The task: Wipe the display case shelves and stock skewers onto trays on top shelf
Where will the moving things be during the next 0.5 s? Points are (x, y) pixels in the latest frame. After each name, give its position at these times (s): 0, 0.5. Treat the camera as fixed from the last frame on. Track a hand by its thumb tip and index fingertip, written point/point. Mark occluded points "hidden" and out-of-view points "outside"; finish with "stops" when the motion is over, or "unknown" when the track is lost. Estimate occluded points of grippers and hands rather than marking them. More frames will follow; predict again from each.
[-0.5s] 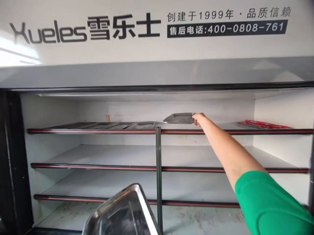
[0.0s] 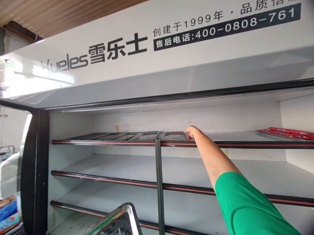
right hand: (184, 132)/(185, 132) outside

